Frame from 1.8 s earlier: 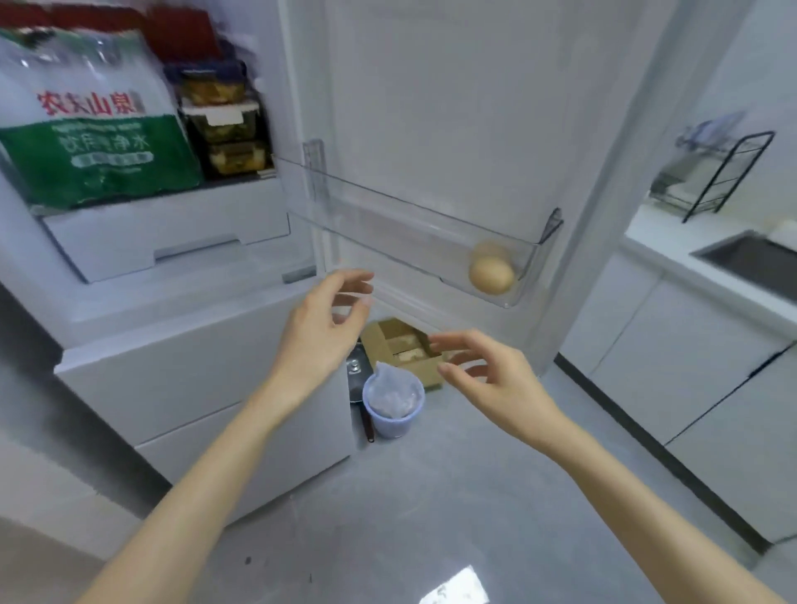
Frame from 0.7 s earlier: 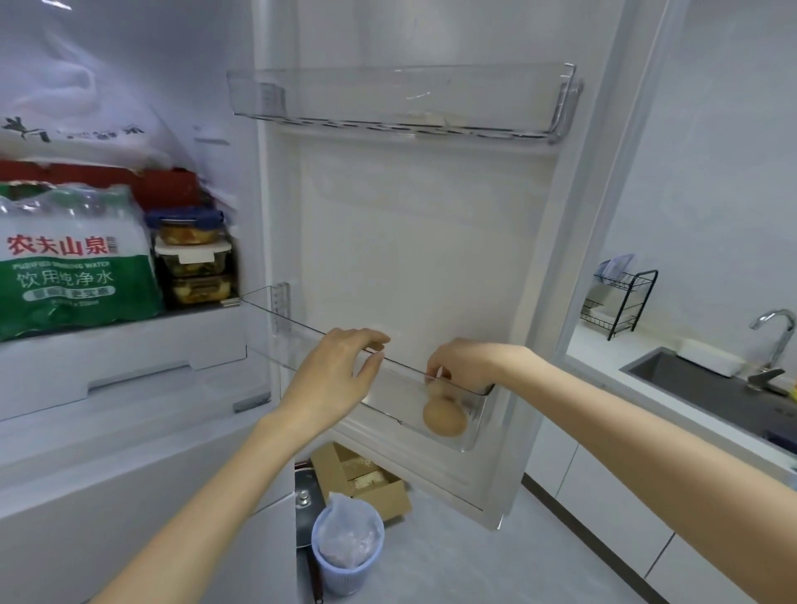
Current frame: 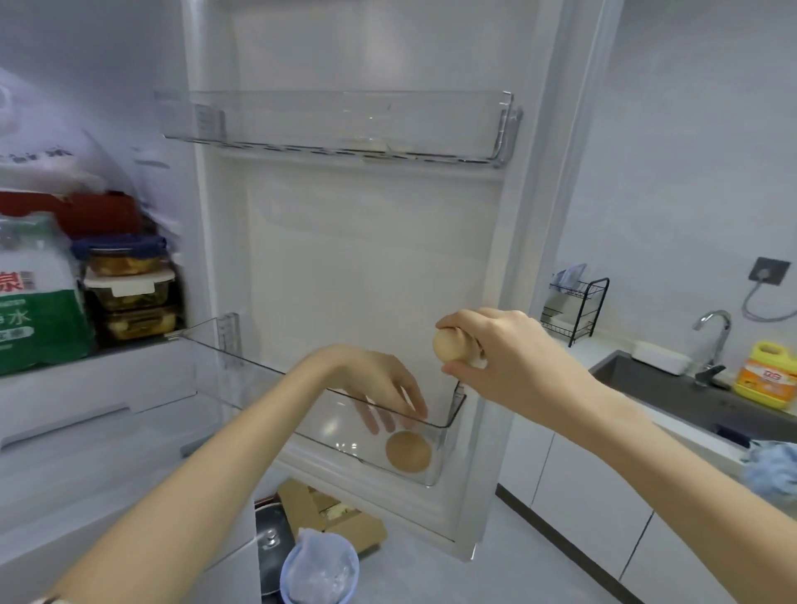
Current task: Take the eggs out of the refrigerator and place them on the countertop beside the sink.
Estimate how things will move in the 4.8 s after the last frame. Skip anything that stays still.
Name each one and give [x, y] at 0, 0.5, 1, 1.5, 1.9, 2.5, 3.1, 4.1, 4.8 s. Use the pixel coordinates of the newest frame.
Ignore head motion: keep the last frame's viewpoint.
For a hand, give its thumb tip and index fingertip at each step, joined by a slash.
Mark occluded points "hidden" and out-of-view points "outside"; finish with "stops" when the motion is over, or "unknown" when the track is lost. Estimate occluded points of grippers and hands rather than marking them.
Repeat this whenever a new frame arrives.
brown egg: [408, 451] [415, 452] [418, 355] [589, 407] [695, 385] [646, 339] [588, 312] [526, 318] [512, 330]
pale egg: [452, 345] [474, 345] [497, 352] [641, 395] [744, 386] [695, 348] [623, 317] [545, 318] [520, 331]
left hand: [421, 421]/[425, 415] [417, 448]/[420, 451] [425, 363]/[422, 339] [595, 423]/[582, 385] [696, 396]/[685, 367] [650, 344]/[636, 330] [592, 316]/[584, 309] [529, 321]/[523, 317] [515, 333]/[513, 329]
right hand: [441, 359]/[433, 321] [460, 366]/[458, 321] [479, 370]/[495, 333] [616, 409]/[641, 377] [724, 397]/[742, 369] [684, 354]/[692, 337] [617, 320]/[621, 310] [544, 317]/[544, 315] [518, 330]/[519, 329]

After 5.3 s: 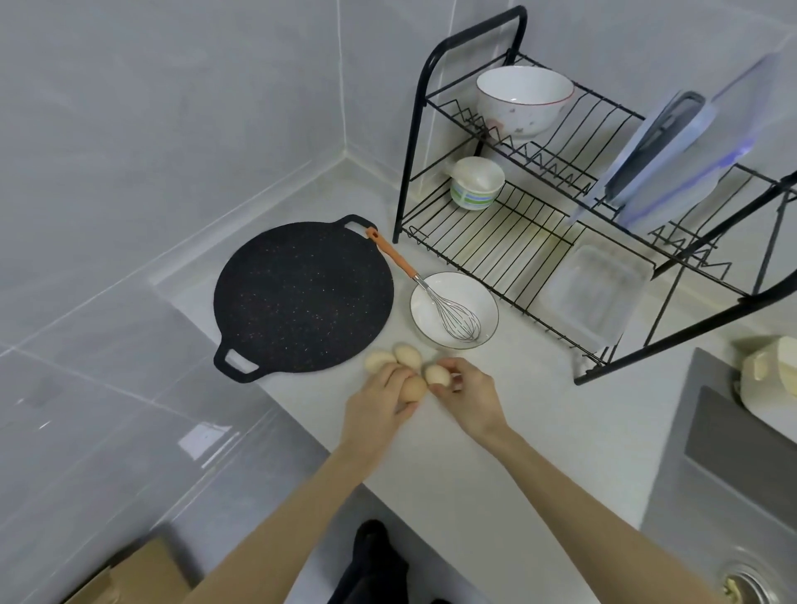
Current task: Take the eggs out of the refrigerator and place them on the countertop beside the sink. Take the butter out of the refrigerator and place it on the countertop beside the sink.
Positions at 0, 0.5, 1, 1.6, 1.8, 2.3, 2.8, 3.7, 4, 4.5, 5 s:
brown egg: [412, 389] [407, 390] [399, 400] stops
left hand: [420, 399]/[414, 376] [414, 400]/[408, 379] [414, 491]/[402, 458] unknown
right hand: [433, 386]/[434, 368] [448, 389]/[454, 367] [491, 466]/[486, 436] unknown

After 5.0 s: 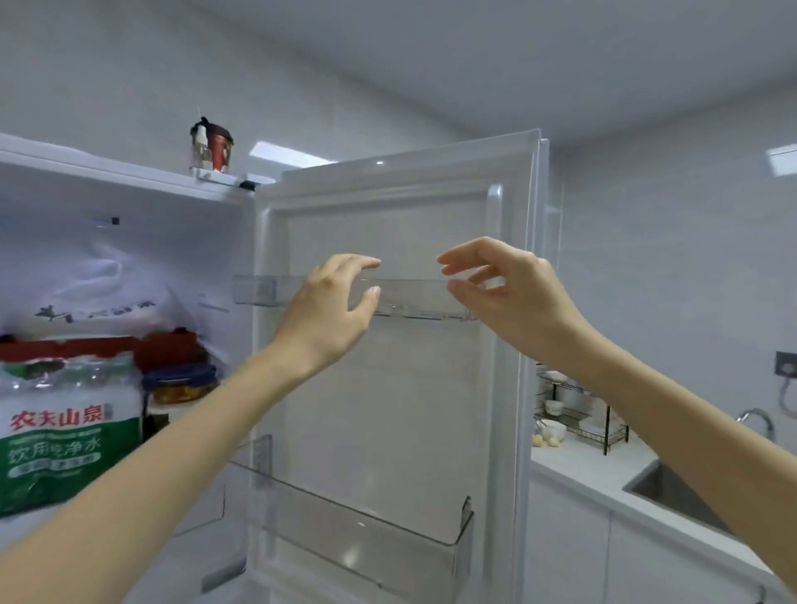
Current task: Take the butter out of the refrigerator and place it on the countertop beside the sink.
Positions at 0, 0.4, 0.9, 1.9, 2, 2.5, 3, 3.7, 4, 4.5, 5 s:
small blue and gold butter pack: hidden hidden hidden [391, 294] [392, 282] [430, 232] [614, 334] [747, 366] [689, 379] [595, 402] [566, 419]
small blue and gold butter pack: hidden hidden [415, 306] [431, 269] [434, 263] [494, 256] [716, 384] outside [761, 421] [641, 422] [590, 421]
left hand: [374, 285]/[377, 256] [358, 287]/[358, 270] [341, 286]/[345, 268] [391, 299]/[390, 297] [396, 281]/[393, 284] [426, 229]/[423, 230] [604, 325]/[598, 324] [739, 360]/[730, 359] [679, 375]/[678, 376] [590, 399]/[592, 401] [562, 417]/[561, 421]
right hand: [451, 281]/[438, 263] [412, 267]/[403, 265] [395, 315]/[402, 308] [421, 259]/[425, 247] [425, 252]/[429, 243] [494, 234]/[499, 229] [702, 352]/[711, 342] outside [756, 409]/[751, 403] [642, 416]/[638, 412] [595, 421]/[589, 414]

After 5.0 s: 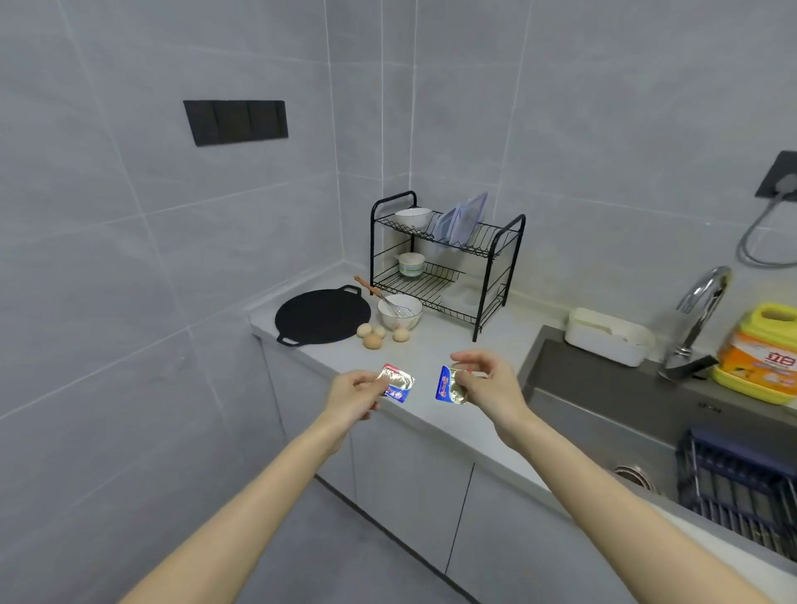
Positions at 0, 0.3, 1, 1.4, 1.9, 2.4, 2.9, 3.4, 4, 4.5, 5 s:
small blue and gold butter pack: [396, 382] [388, 353] [379, 357] stops
small blue and gold butter pack: [451, 385] [416, 347] [395, 351] stops
left hand: [387, 376]/[388, 378] [381, 349]/[376, 353] [377, 356]/[375, 356] [362, 340]/[361, 336] [269, 355]/[266, 345] outside unknown
right hand: [463, 376]/[450, 360] [424, 342]/[416, 332] [397, 344]/[392, 339] [394, 331]/[389, 327] [316, 339]/[303, 332] [37, 595]/outside unknown

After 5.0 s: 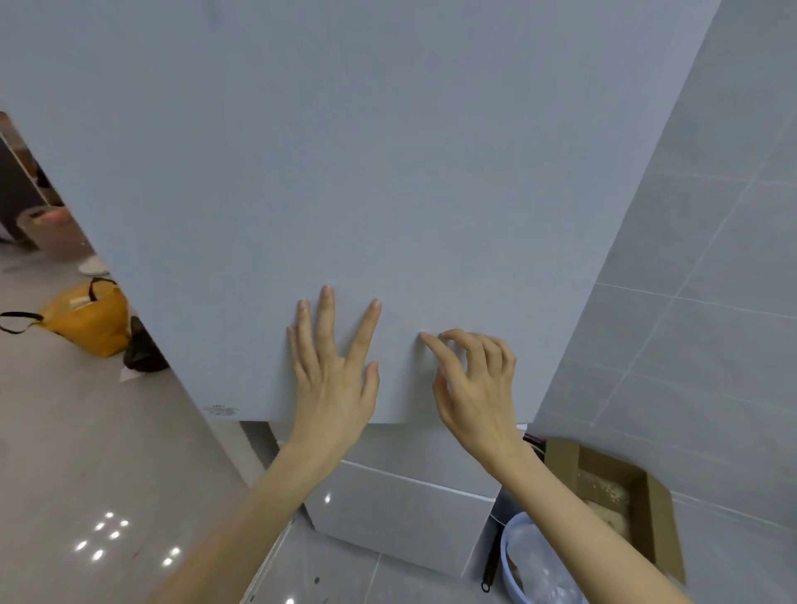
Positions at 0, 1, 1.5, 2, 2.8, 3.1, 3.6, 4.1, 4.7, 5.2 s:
white refrigerator door: [361, 187] [342, 175] [342, 175] hidden hidden hidden hidden hidden hidden hidden
left hand: [371, 362]/[366, 301] [444, 392]/[463, 340] outside unknown
right hand: [459, 369]/[434, 330] [535, 484]/[537, 427] outside unknown

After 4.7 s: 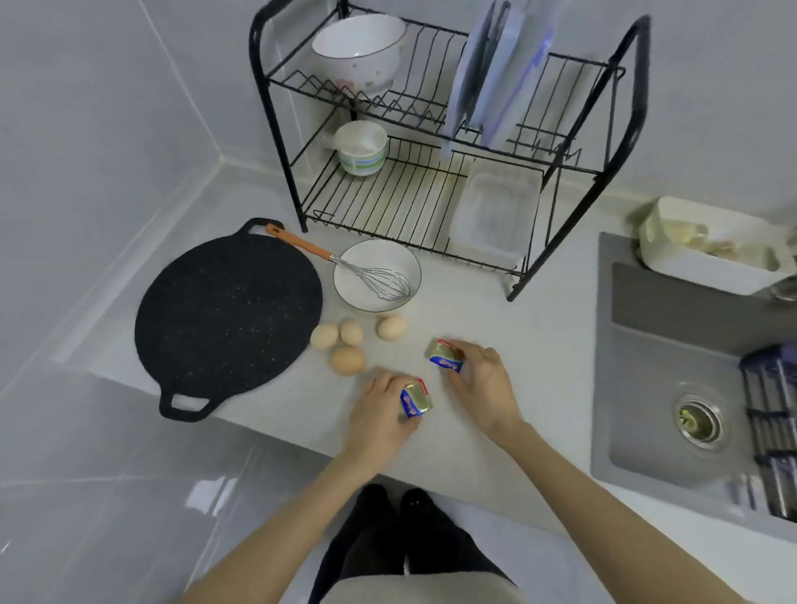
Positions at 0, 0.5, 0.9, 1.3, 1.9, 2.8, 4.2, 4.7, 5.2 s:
pale egg: [391, 328] [391, 328] [391, 328] [391, 328] [391, 328] [385, 335] [463, 375] [461, 372] [459, 369]
pale egg: [324, 336] [324, 336] [324, 336] [324, 336] [324, 336] [326, 334] [437, 370] [425, 365] hidden
small blue and gold butter pack: [416, 397] [515, 381] [523, 364] [533, 364] stops
small blue and gold butter pack: [447, 355] [548, 342] [552, 338] [540, 335] stops
left hand: [416, 413]/[417, 381] [510, 400]/[516, 368] [540, 387]/[514, 338] [526, 375]/[524, 350] [448, 350]/[448, 326] [335, 343]/[335, 318] [441, 383]/[438, 350] [364, 360]/[354, 332] [351, 381]/[345, 353]
right hand: [453, 369]/[447, 342] [553, 357]/[548, 336] [552, 349]/[549, 333] [556, 348]/[542, 329] [510, 340]/[495, 316] [391, 339]/[377, 317] [457, 383]/[458, 362] [431, 361]/[425, 335] [377, 345]/[359, 323]

